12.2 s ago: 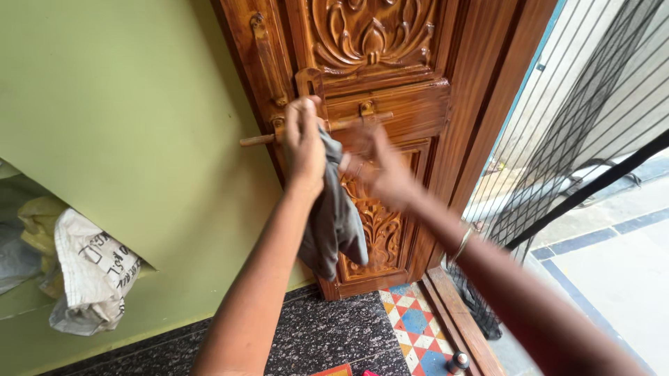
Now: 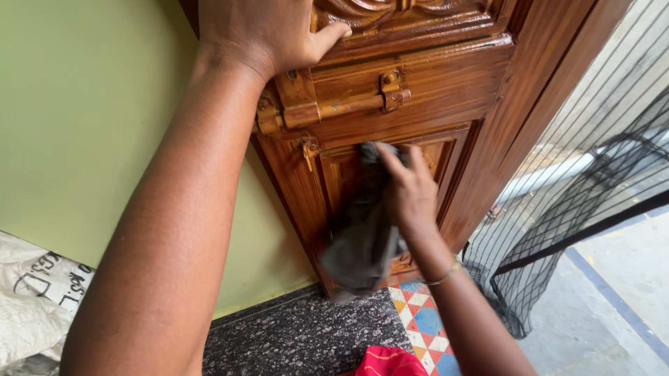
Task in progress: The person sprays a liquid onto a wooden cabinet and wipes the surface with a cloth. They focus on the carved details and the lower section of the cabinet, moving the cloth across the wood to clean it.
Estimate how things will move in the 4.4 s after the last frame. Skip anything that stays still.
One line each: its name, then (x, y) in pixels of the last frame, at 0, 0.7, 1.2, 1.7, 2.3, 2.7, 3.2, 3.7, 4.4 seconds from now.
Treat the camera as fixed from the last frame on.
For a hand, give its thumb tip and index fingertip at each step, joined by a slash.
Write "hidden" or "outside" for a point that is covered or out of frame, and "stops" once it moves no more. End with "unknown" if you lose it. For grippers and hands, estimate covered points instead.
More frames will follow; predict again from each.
grey cleaning cloth: (364, 225) (448, 245) (407, 290) (414, 261) (395, 283) (440, 270) (517, 201) (419, 199) (372, 211)
right hand: (398, 175)/(379, 142) (467, 233)/(477, 212) (433, 253)/(437, 233) (452, 241)/(447, 238) (434, 275)/(420, 269) (464, 224)/(458, 212) (450, 137)/(447, 125) (425, 136)/(434, 126) (316, 166)/(325, 150)

